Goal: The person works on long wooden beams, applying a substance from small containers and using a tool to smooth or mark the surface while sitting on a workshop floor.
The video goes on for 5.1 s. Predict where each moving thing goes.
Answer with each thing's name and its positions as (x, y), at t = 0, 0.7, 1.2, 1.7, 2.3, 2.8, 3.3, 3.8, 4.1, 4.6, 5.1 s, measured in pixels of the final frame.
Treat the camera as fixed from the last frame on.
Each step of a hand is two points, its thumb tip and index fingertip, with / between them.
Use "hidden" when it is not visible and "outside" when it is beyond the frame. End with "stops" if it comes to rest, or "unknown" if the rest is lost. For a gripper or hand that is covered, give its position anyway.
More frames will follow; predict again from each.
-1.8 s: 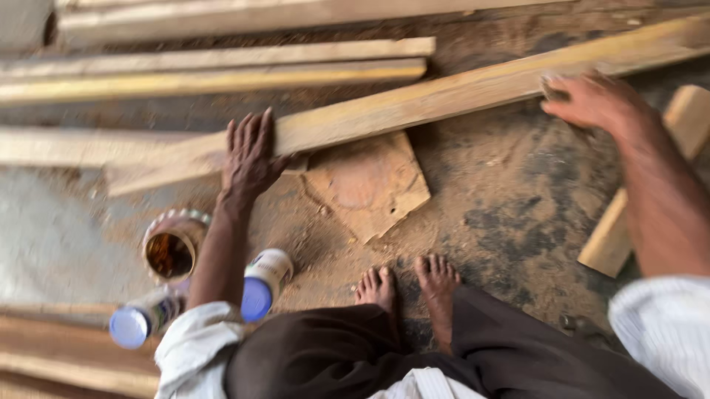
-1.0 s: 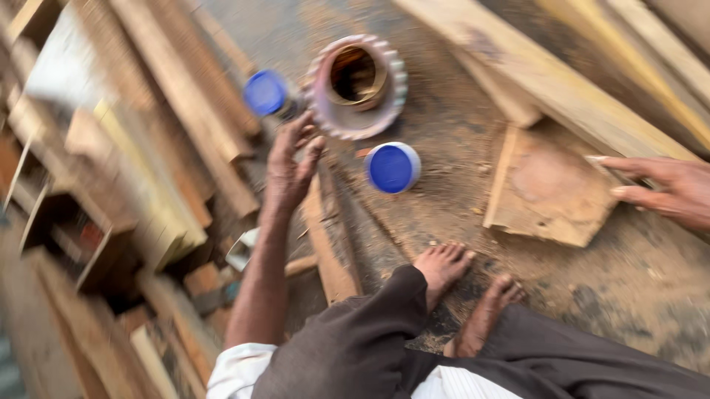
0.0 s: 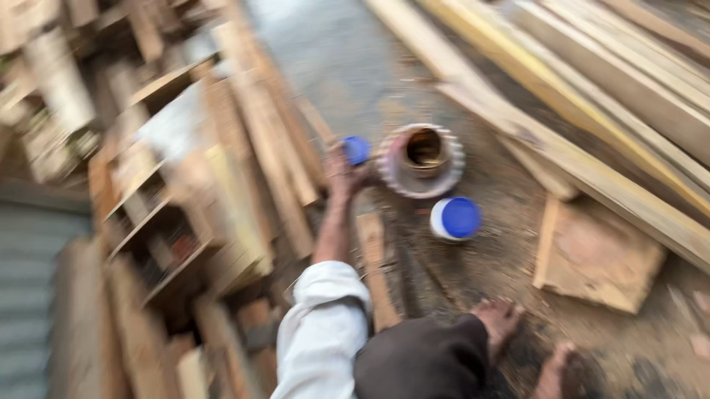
white jar of wood filler: (356, 160) (470, 256) (582, 352) (642, 356) (595, 322) (630, 359) (637, 378) (663, 397) outside (640, 390) (637, 376)
blue jar lid: (354, 150) hidden hidden (705, 378) outside outside stops
flat blue scraper blade: hidden (575, 279) (644, 346) outside outside outside outside outside outside outside outside
left hand: (367, 157)/(343, 136) (566, 345)/(578, 289) (571, 382)/(593, 327) (643, 396)/(660, 316) (587, 279)/(629, 315) (625, 309)/(647, 341) (637, 348)/(629, 350) (673, 369)/(672, 361) (665, 366)/(647, 357) (641, 339)/(628, 354) (630, 321)/(658, 358)
right hand: (492, 328)/(506, 302) (572, 299)/(602, 288) (624, 336)/(657, 337) (689, 370)/outside outside outside outside outside outside outside outside

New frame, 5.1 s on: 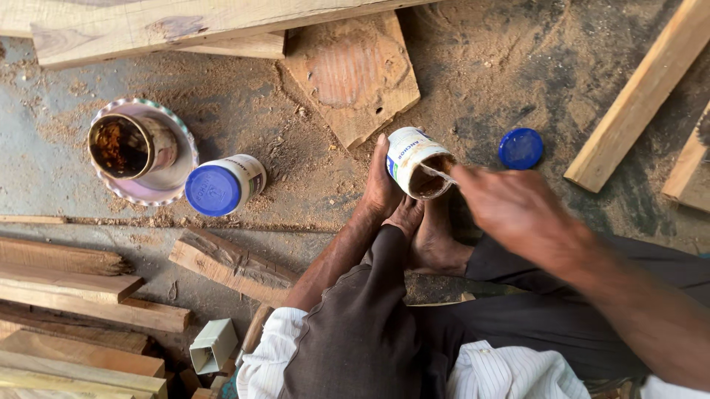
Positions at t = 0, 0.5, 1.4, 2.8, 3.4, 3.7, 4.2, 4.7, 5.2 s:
long wooden plank with a dark knot: (355, 4) (355, 4) (355, 4) outside outside outside outside outside outside
white jar of wood filler: (418, 163) (432, 166) (413, 157) (380, 120) stops
flat blue scraper blade: (446, 176) (464, 176) (494, 175) outside outside outside outside outside outside
left hand: (378, 134)/(419, 134) (406, 142)/(409, 143) (386, 130)/(383, 144) (287, 25)/outside (286, 29)/outside (285, 32)/outside (285, 35)/outside (287, 28)/outside (304, 22)/outside
right hand: (459, 186)/(461, 181) (462, 188)/(463, 188) (480, 171)/(464, 163) outside outside outside outside outside outside

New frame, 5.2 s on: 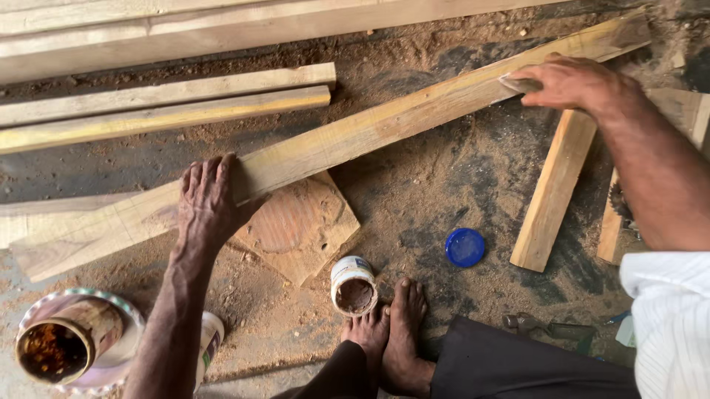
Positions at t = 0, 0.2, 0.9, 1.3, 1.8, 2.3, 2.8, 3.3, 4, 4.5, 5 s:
long wooden plank with a dark knot: (366, 131) (366, 133) (374, 123) (370, 126) (374, 128) (373, 122) (376, 122) (377, 123) (389, 133) (369, 143) (352, 162)
flat blue scraper blade: (524, 84) (549, 91) (553, 88) (611, 71) (602, 74) (538, 89) (559, 90) (459, 134) (470, 106) (399, 179) (260, 259)
left hand: (268, 201)/(233, 150) (267, 204)/(232, 156) (267, 202)/(231, 155) (267, 203)/(231, 151) (266, 203)/(230, 153) (269, 204)/(232, 156) (275, 198)/(238, 149) (278, 200)/(242, 152) (236, 229)/(179, 188) (149, 274)/(93, 231) (114, 262)/(98, 218)
right hand: (533, 101)/(529, 75) (556, 117)/(547, 91) (539, 103)/(544, 73) (607, 87)/(617, 54) (596, 94)/(596, 66) (532, 109)/(535, 72) (535, 81)/(545, 81) (457, 146)/(457, 132) (456, 101)/(455, 82) (397, 195)/(386, 167) (251, 260)/(239, 221)

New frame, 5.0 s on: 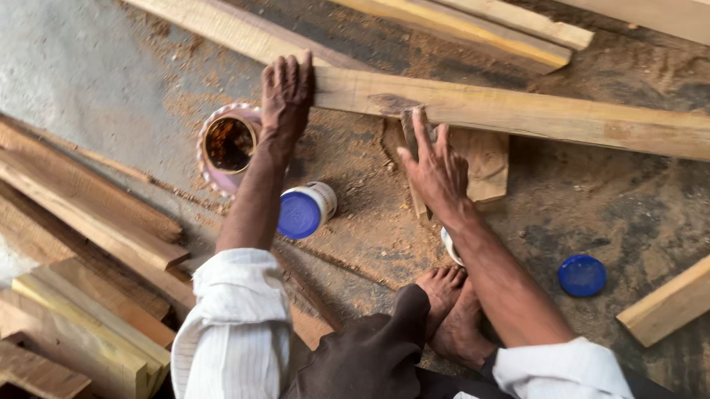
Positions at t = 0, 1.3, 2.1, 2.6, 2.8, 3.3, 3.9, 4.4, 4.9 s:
long wooden plank with a dark knot: (544, 116) (556, 104) (582, 105) (586, 104) (587, 104) (583, 109) stops
flat blue scraper blade: (413, 155) (639, 160) (621, 152) (614, 164) (654, 126) (666, 145) (617, 184) (585, 160) (571, 153)
left hand: (293, 96)/(306, 51) (290, 86)/(305, 48) (287, 87)/(302, 49) (289, 84)/(304, 49) (289, 82)/(303, 48) (286, 89)/(303, 53) (282, 94)/(299, 54) (287, 93)/(303, 57) (290, 93)/(305, 58)
right hand: (403, 152)/(421, 111) (611, 163)/(621, 129) (599, 151)/(653, 124) (596, 182)/(624, 140) (633, 143)/(653, 102) (687, 177)/(655, 144) (597, 179)/(638, 140) (564, 172)/(604, 131) (553, 180)/(582, 130)

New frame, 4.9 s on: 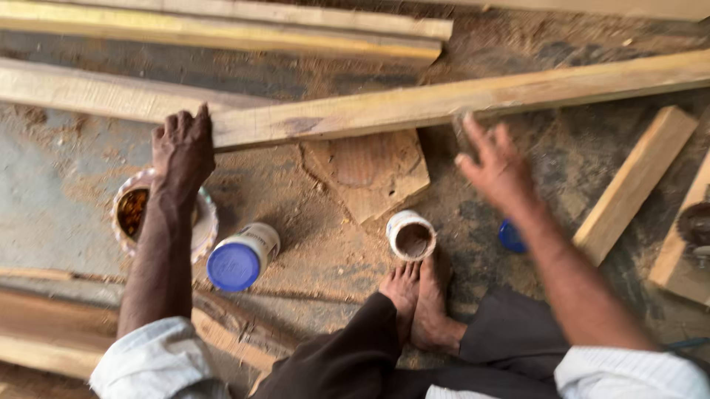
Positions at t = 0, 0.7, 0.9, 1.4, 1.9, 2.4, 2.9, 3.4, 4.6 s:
flat blue scraper blade: (466, 136) (524, 109) (534, 104) (467, 147) (513, 115) (518, 118) (490, 149) (438, 135) (481, 118)
right hand: (460, 163)/(467, 115) (552, 115)/(512, 109) (528, 138)/(513, 97) (460, 162)/(480, 117) (513, 145)/(501, 104) (512, 148)/(511, 104) (489, 168)/(495, 133) (426, 162)/(436, 115) (492, 146)/(473, 109)

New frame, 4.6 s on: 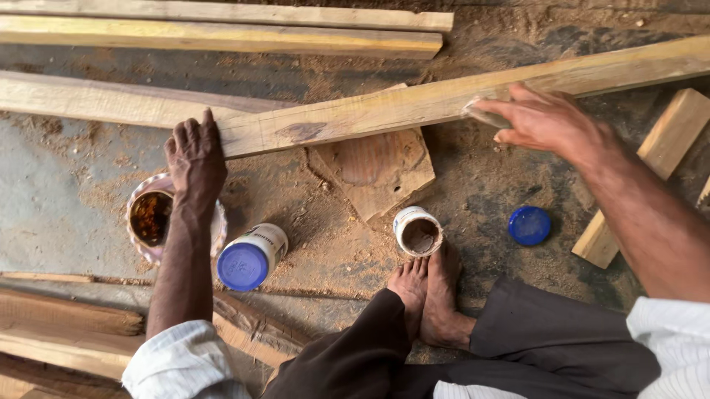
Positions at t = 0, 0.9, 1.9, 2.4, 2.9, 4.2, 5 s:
long wooden plank with a dark knot: (472, 96) (477, 86) (469, 80) (483, 69) (471, 66) (448, 71) (417, 84)
flat blue scraper blade: (488, 114) (521, 116) (484, 127) (513, 92) (579, 116) (490, 87) (435, 244)
left hand: (201, 154)/(205, 112) (189, 150)/(196, 108) (192, 138)/(189, 120) (194, 139)/(183, 124) (204, 134)/(183, 122) (209, 130)/(170, 106) (211, 135)/(164, 107)
right hand: (501, 142)/(479, 105) (506, 137)/(528, 96) (475, 140)/(496, 97) (501, 117)/(509, 65) (567, 100)/(582, 75) (471, 112)/(506, 60) (447, 261)/(435, 236)

